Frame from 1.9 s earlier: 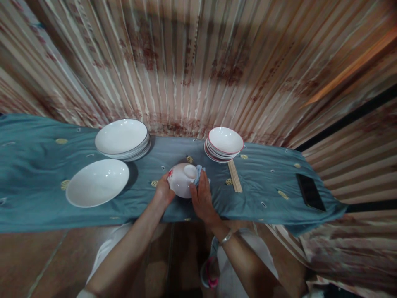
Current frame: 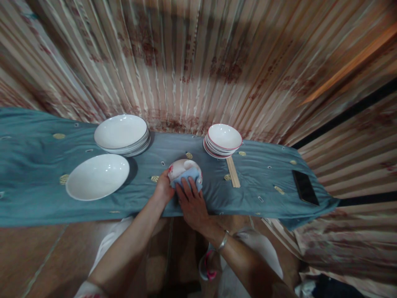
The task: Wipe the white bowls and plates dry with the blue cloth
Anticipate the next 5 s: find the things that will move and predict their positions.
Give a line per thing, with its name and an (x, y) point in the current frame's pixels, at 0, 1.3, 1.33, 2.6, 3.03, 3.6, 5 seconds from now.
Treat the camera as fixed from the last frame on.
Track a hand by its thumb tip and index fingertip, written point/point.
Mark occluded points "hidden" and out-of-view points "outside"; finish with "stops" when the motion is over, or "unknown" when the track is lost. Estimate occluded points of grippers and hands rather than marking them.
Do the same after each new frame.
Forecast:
blue cloth: (187, 178) (180, 171) (179, 171) hidden (171, 163) (178, 158) (195, 157)
right hand: (181, 198)/(174, 186) (172, 186)/(168, 181) (172, 186)/(168, 181) (170, 166)/(170, 169) (173, 159)/(174, 163) (180, 154)/(179, 160) (200, 161)/(194, 158)

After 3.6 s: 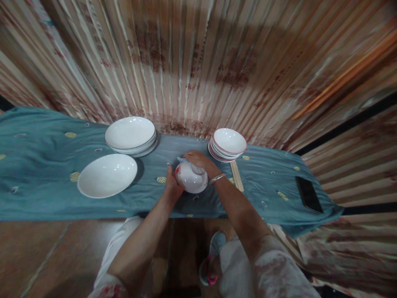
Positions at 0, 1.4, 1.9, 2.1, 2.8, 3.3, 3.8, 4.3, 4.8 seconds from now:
blue cloth: (183, 160) (200, 160) (206, 165) (208, 169) (208, 177) (204, 181) (199, 182) (192, 177) (187, 173)
right hand: (186, 156)/(184, 161) (205, 163)/(198, 160) (207, 171)/(204, 165) (206, 174)/(205, 166) (199, 183)/(208, 172) (199, 189)/(205, 175) (191, 194)/(195, 178) (188, 195)/(182, 180) (184, 191)/(176, 181)

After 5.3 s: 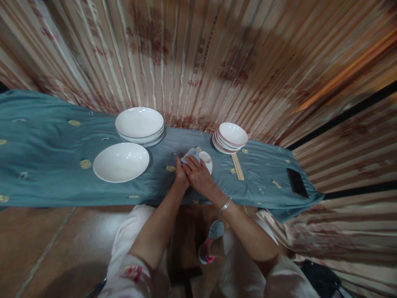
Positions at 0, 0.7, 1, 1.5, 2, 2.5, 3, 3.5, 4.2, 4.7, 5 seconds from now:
blue cloth: (191, 156) (191, 147) (189, 149) (186, 153) (197, 149) (209, 153) (211, 160) (210, 166) (206, 168) (198, 164) (194, 161)
right hand: (185, 171)/(181, 166) (181, 157)/(182, 159) (184, 154)/(185, 155) (189, 156)/(188, 150) (196, 144)/(197, 142) (211, 153)/(204, 155) (213, 165)/(209, 157) (207, 173)/(211, 163) (196, 178)/(200, 165) (192, 180)/(186, 169) (190, 178)/(183, 168)

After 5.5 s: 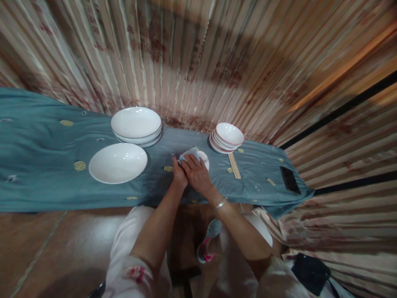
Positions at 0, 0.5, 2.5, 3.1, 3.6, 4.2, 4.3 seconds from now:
blue cloth: (189, 155) (191, 150) (206, 154) (209, 160) (208, 166) (202, 166) (198, 165)
right hand: (184, 169)/(180, 162) (183, 158)/(183, 156) (209, 158)/(205, 154) (205, 167)/(207, 160) (198, 176)/(205, 164) (193, 179)/(194, 165) (191, 180)/(190, 166)

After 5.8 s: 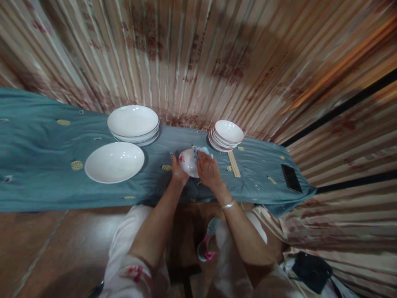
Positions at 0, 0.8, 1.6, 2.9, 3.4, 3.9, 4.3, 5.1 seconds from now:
blue cloth: (202, 152) (199, 154) (200, 153) hidden (180, 150) (194, 147) (197, 153) (204, 166)
right hand: (199, 161)/(195, 152) (196, 162)/(191, 153) (196, 160)/(196, 153) (180, 156)/(180, 157) (182, 150)/(183, 152) (198, 147)/(195, 150) (206, 153)/(200, 156) (198, 174)/(206, 163)

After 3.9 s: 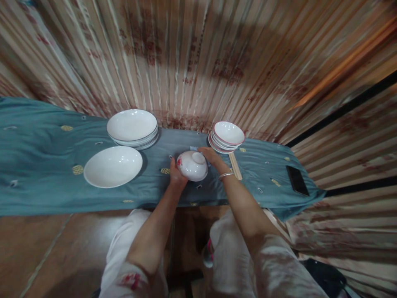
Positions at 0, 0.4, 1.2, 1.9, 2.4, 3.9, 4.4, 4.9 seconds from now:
white bowl with red flowers: (192, 166) (192, 166) (191, 166) (191, 165) (193, 165) (196, 164) (199, 165) (204, 155)
blue cloth: (194, 149) (197, 155) (204, 169) (190, 166) (184, 158) (200, 154) (214, 158) (219, 159)
left hand: (172, 157)/(185, 153) (173, 157)/(185, 153) (171, 158)/(186, 153) (171, 159)/(186, 156) (171, 158)/(180, 159) (194, 154)/(194, 156) (200, 155)/(198, 155) (208, 158)/(205, 157)
right hand: (198, 149)/(195, 153) (206, 155)/(200, 158) (198, 177)/(205, 165) (187, 182)/(181, 170) (177, 172)/(175, 169) (204, 157)/(196, 149) (218, 154)/(215, 150) (223, 154)/(221, 151)

